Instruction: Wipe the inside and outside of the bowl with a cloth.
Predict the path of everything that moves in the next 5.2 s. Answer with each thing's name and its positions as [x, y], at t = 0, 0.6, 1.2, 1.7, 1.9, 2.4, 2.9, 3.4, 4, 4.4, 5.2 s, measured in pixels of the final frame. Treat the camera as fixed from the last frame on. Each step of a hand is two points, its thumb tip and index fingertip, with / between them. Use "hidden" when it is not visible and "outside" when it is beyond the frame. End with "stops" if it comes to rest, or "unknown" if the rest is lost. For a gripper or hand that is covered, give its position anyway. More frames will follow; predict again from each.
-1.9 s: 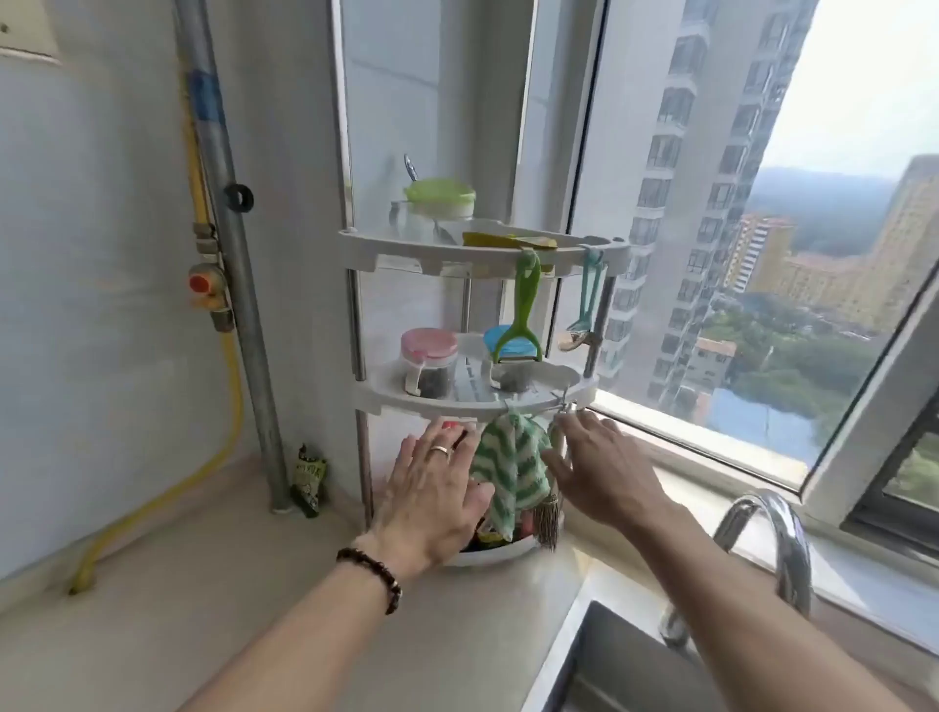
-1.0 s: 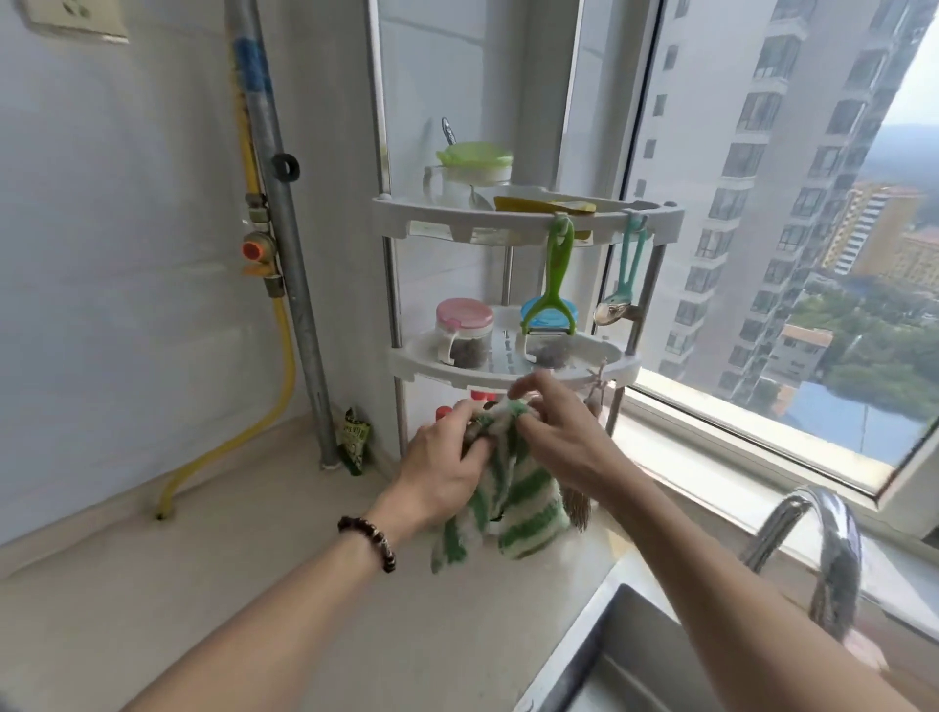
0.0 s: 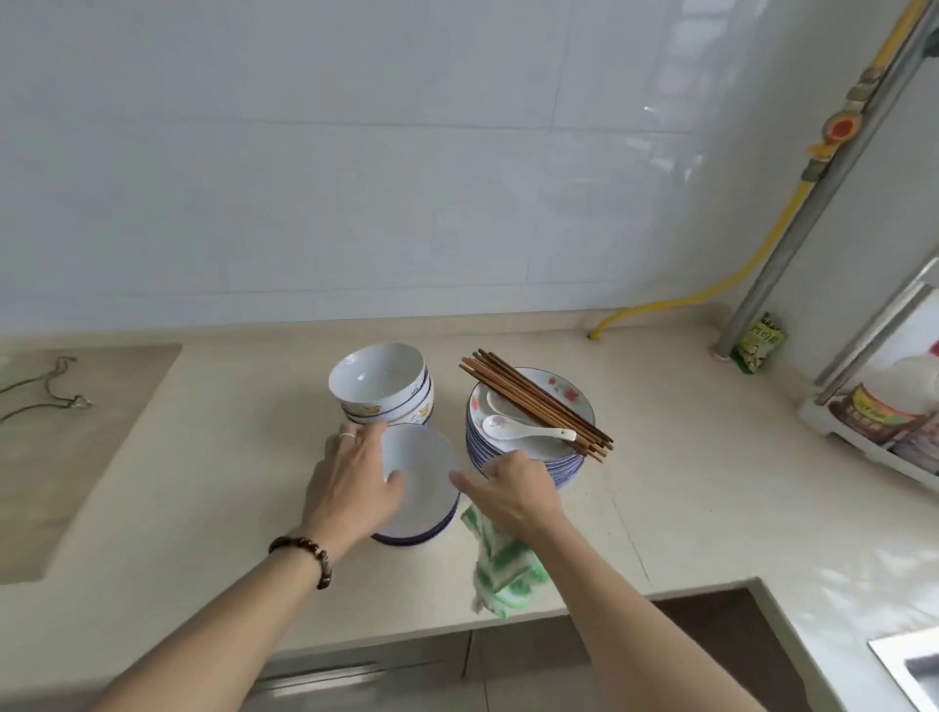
green and white striped cloth: [503, 561] [455, 560] [657, 537] outside outside outside outside outside outside outside outside
white bowl with blue rim and blue motif: [412, 479] [405, 475] [625, 423] outside outside outside outside outside outside outside outside
left hand: [396, 467]/[382, 425] [347, 492]/[361, 472] [599, 395]/[596, 417] outside outside outside outside outside outside outside outside
right hand: [456, 471]/[498, 494] [455, 481]/[456, 496] [675, 463]/[668, 463] outside outside outside outside outside outside outside outside

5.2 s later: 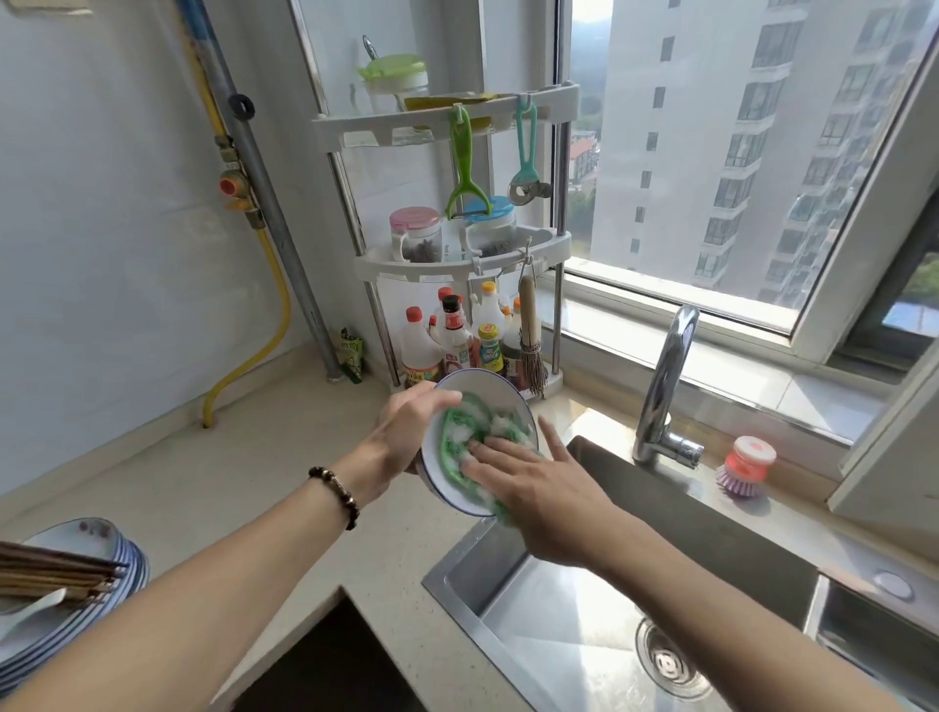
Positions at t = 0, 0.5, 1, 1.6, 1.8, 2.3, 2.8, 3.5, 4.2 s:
green and white striped cloth: [478, 440] [455, 455] [467, 433] [475, 425] [442, 456] [457, 449] [460, 442] [521, 412] [478, 418]
white bowl with blue rim and blue motif: [477, 440] [484, 418] [473, 424] [457, 402] [471, 421] [463, 459] [468, 421] [483, 436] [462, 453]
left hand: [462, 389]/[464, 406] [459, 393]/[461, 402] [440, 401]/[445, 405] [440, 408]/[444, 389] [435, 399]/[443, 393] [444, 419]/[457, 422] [442, 388]/[452, 390] [483, 485]/[483, 471] [497, 479]/[505, 445]
right hand: [505, 502]/[455, 445] [446, 477]/[431, 448] [505, 494]/[442, 437] [482, 469]/[466, 456] [468, 518]/[419, 462] [498, 507]/[422, 455] [490, 493]/[439, 465] [534, 453]/[509, 425] [470, 414]/[448, 386]

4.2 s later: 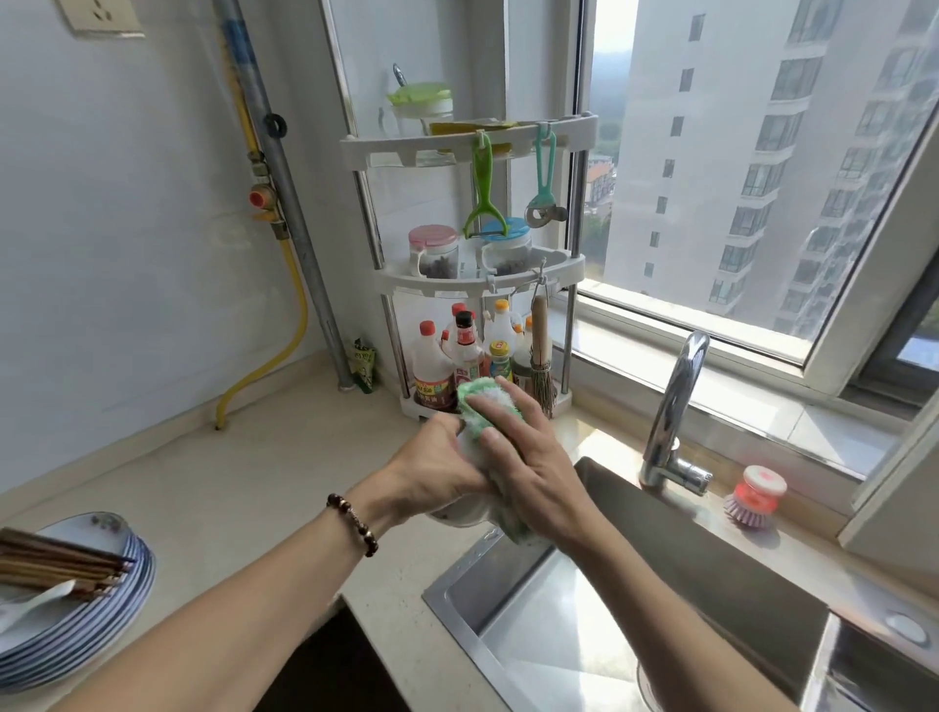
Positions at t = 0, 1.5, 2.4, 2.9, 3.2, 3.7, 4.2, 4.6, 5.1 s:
green and white striped cloth: [487, 433] [574, 479] [504, 451] [572, 464] [492, 415] [523, 437] [588, 451] [491, 409] [540, 439]
white bowl with blue rim and blue motif: [469, 467] [495, 476] [480, 451] [491, 462] [469, 441] [482, 439] [506, 443] [476, 436] [494, 435]
left hand: [503, 495]/[512, 461] [512, 504]/[516, 466] [511, 471]/[506, 449] [517, 489]/[513, 448] [506, 462]/[505, 434] [515, 464]/[506, 439] [517, 471]/[515, 431] [509, 468]/[510, 426] [532, 467]/[513, 428]
right hand: [479, 429]/[459, 400] [521, 388]/[522, 430] [488, 401]/[471, 374] [528, 372]/[513, 408] [480, 398]/[463, 372] [508, 369]/[479, 369] [540, 362]/[527, 393] [488, 383]/[463, 374] [522, 360]/[495, 360]

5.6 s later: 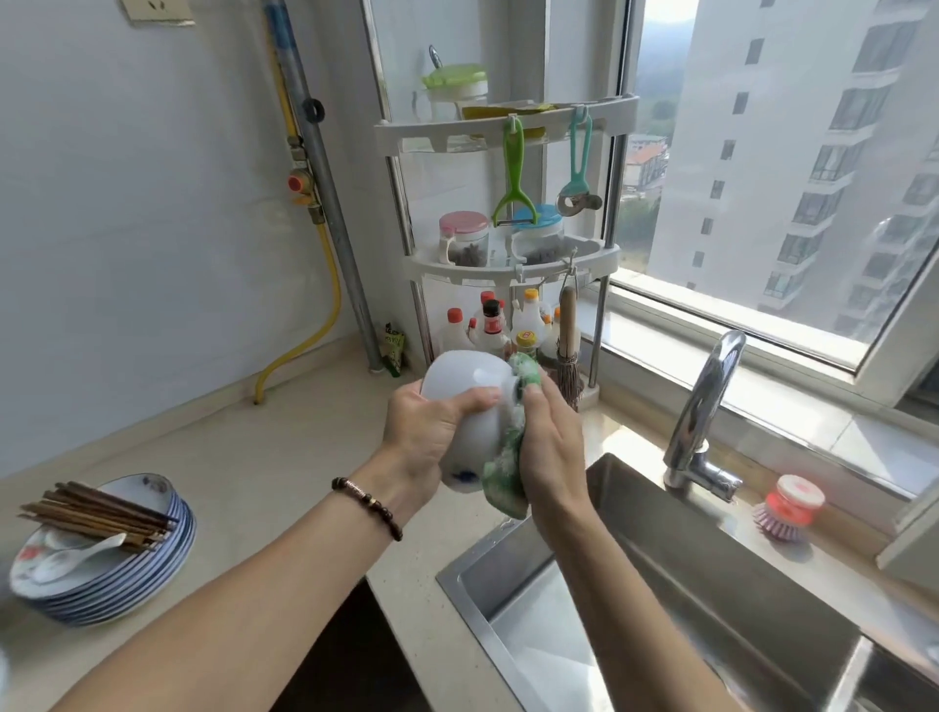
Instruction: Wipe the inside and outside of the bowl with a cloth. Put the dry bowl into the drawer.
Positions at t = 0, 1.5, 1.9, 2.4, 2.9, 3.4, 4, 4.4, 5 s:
green and white striped cloth: [511, 440] outside outside outside outside outside outside outside outside
white bowl with blue rim and blue motif: [469, 418] outside outside outside outside hidden hidden hidden outside
left hand: [508, 395]/[478, 385] outside outside outside outside outside outside outside outside
right hand: [536, 374]/[510, 364] outside outside outside outside outside outside outside outside

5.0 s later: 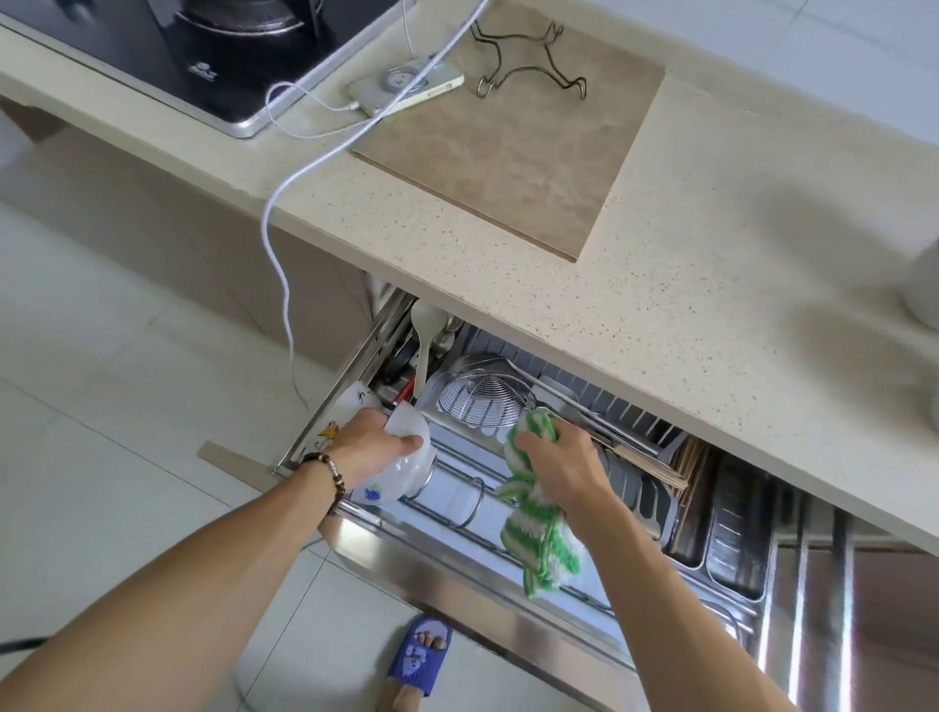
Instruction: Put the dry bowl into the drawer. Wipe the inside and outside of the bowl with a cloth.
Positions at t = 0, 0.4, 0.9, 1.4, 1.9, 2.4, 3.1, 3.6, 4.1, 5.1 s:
green and white striped cloth: [538, 506] [521, 458] [885, 444] outside outside outside outside hidden hidden hidden
white bowl with blue rim and blue motif: [396, 455] [418, 450] [418, 450] hidden hidden hidden hidden hidden hidden hidden
left hand: [420, 436]/[406, 437] [464, 397]/[449, 395] [899, 374]/[882, 375] outside outside outside outside unknown
right hand: [516, 436]/[518, 447] [530, 412]/[515, 391] [932, 409]/[897, 388] outside outside outside unknown

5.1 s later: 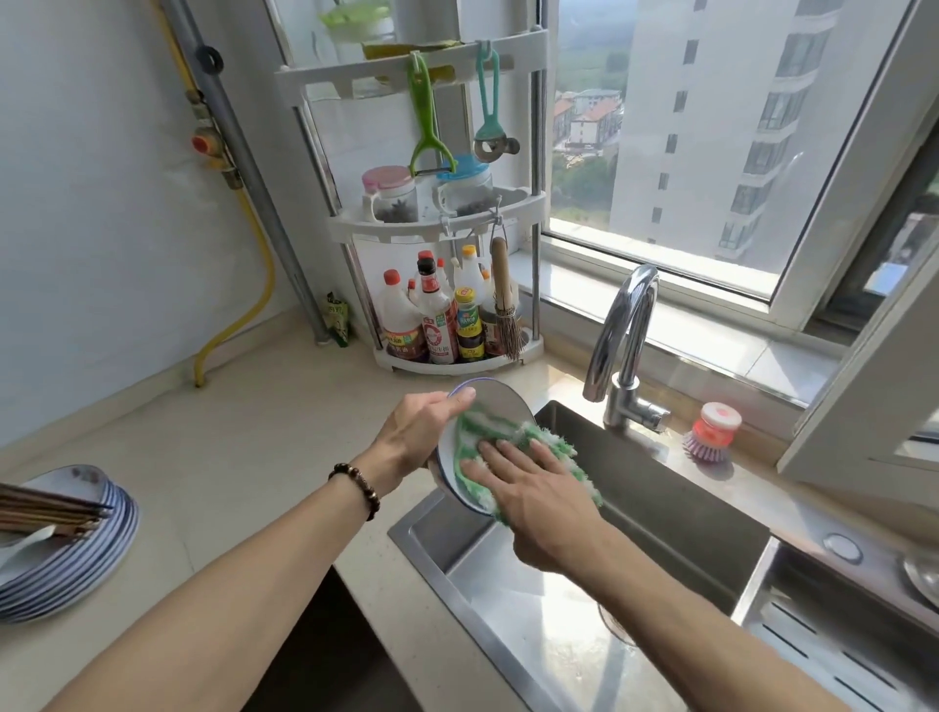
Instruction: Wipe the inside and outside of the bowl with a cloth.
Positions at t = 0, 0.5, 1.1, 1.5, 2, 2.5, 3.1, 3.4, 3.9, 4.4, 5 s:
green and white striped cloth: [506, 452] [476, 463] [481, 454] [472, 469] [479, 441] [451, 445] [481, 456] [480, 424] [469, 420] [474, 437] [454, 438]
white bowl with blue rim and red motif: [486, 445] [475, 436] [483, 410] [486, 418] [463, 433] [472, 400] [478, 402] [459, 415] [464, 415] [466, 423] [455, 490]
left hand: [474, 386]/[475, 417] [459, 384]/[461, 409] [458, 389]/[461, 394] [459, 387]/[458, 399] [454, 389]/[455, 402] [438, 363]/[450, 365] [448, 370]/[450, 384] [441, 372]/[454, 384] [434, 392]/[442, 384] [434, 395]/[453, 389] [432, 444]/[457, 439]
right hand: [509, 506]/[462, 446] [474, 510]/[436, 449] [472, 483]/[449, 457] [474, 507]/[432, 425] [495, 493]/[452, 462] [492, 503]/[446, 450] [473, 481]/[436, 424] [504, 465]/[477, 443] [502, 464]/[452, 412] [466, 510]/[416, 413] [511, 489]/[443, 459]

